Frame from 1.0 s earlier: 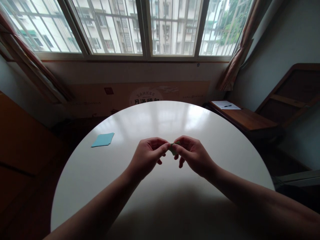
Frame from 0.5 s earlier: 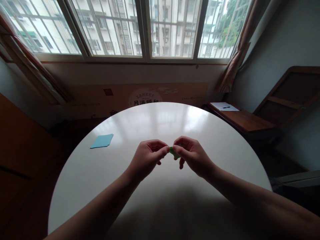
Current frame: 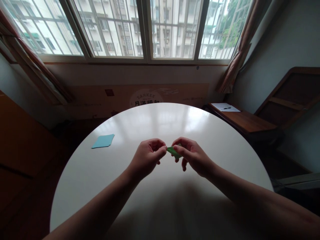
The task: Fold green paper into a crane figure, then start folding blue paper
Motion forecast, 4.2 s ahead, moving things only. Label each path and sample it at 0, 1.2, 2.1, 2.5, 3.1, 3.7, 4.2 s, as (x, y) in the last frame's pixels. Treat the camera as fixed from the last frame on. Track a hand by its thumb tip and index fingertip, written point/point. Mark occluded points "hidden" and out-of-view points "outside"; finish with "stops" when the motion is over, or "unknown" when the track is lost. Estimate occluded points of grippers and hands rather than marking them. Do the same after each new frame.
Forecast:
left hand: (168, 149)/(167, 152) (169, 150)/(167, 147) (172, 151)/(170, 155) (173, 152)/(171, 156) (173, 148)/(171, 152) (172, 148)/(171, 151) (170, 146)/(170, 148)
right hand: (172, 149)/(172, 151) (169, 151)/(171, 151) (173, 144)/(174, 147) (177, 142)/(178, 150) (172, 149)/(173, 151) (169, 152)/(174, 155) (168, 154)/(173, 149)

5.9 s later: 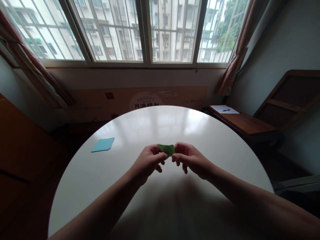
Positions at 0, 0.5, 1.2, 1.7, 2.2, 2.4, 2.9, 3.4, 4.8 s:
left hand: (169, 158)/(172, 156) (170, 156)/(171, 157) (172, 150)/(169, 157) (170, 147)/(168, 153) (166, 143)/(165, 147) (167, 145)/(166, 149) (168, 148)/(167, 151) (169, 150)/(169, 153) (168, 147)/(170, 150)
right hand: (172, 158)/(174, 158) (174, 155)/(176, 157) (170, 156)/(174, 161) (170, 154)/(172, 159) (172, 152)/(173, 151) (171, 152)/(172, 152) (171, 151)/(172, 152) (170, 151)/(172, 152) (171, 151)/(174, 144)

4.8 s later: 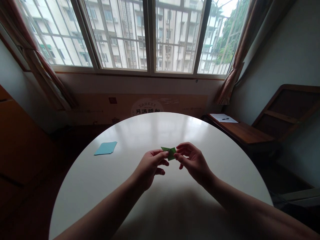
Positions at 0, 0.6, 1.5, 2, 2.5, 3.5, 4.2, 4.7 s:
green folded origami paper: (170, 153) (173, 160) (174, 164) (175, 164) (175, 163) (174, 165) (173, 163) (175, 161)
left hand: (171, 153)/(173, 156) (174, 160)/(171, 163) (175, 160)/(177, 166) (176, 162)/(177, 166) (178, 164)/(176, 164) (178, 163)/(175, 163) (175, 155)/(173, 162) (178, 162)/(175, 162)
right hand: (174, 157)/(176, 150) (176, 160)/(176, 156) (177, 165)/(176, 162) (177, 165)/(176, 162) (176, 164)/(175, 159) (177, 167)/(175, 163) (176, 164)/(175, 160) (177, 163)/(176, 158)

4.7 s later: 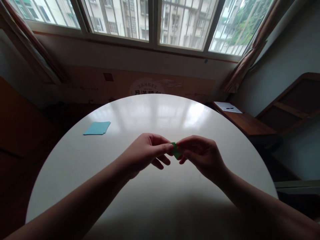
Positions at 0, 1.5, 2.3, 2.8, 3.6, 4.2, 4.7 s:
green folded origami paper: (175, 150) (172, 152) (174, 156) (174, 154) (170, 151) (171, 154) (174, 137)
left hand: (180, 151)/(175, 151) (174, 147)/(174, 151) (177, 148)/(175, 153) (176, 148)/(174, 153) (172, 145)/(170, 148) (175, 148)/(172, 144) (174, 142)/(165, 137)
right hand: (178, 153)/(178, 146) (176, 149)/(176, 152) (175, 154)/(177, 154) (174, 154)/(177, 155) (180, 157)/(180, 159) (175, 154)/(174, 157) (175, 148)/(177, 152)

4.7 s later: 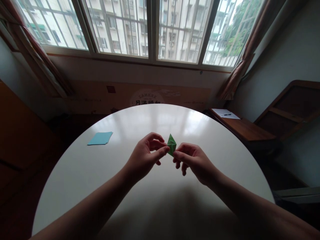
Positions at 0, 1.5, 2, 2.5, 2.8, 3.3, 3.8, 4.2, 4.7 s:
left hand: (171, 150)/(164, 145) (175, 153)/(170, 152) (173, 156)/(176, 158) (174, 154)/(169, 150) (175, 154)/(168, 150) (176, 152)/(174, 148) (177, 154)/(176, 153) (176, 150)/(176, 153) (177, 151)/(175, 156)
right hand: (172, 155)/(175, 159) (176, 149)/(173, 152) (175, 153)/(173, 158) (175, 154)/(172, 158) (174, 155)/(172, 157) (175, 152)/(174, 157) stops

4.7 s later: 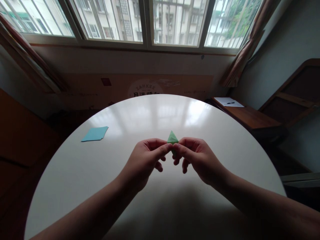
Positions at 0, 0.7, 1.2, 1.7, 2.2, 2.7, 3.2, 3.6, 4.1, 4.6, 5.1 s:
green folded origami paper: (173, 140) (173, 142) (171, 148) (174, 146) (173, 142) (173, 143) (173, 145) (176, 144) (176, 144) (177, 142) (179, 141)
left hand: (175, 145)/(174, 151) (175, 146)/(173, 151) (169, 150)/(165, 155) (174, 148)/(172, 153) (176, 152)/(172, 157) (177, 150)/(171, 158) (176, 154)/(171, 160) (175, 151)/(174, 156) (177, 151)/(173, 159) (175, 149)/(173, 158) (172, 149)/(171, 155)
right hand: (173, 147)/(173, 155) (173, 147)/(173, 154) (169, 153)/(172, 157) (173, 147)/(175, 152) (175, 142)/(174, 150) (173, 148)/(177, 152) (173, 149)/(174, 152) (174, 145)/(179, 151) (174, 147)/(180, 152) (175, 146)/(179, 150) (177, 142)/(180, 148)

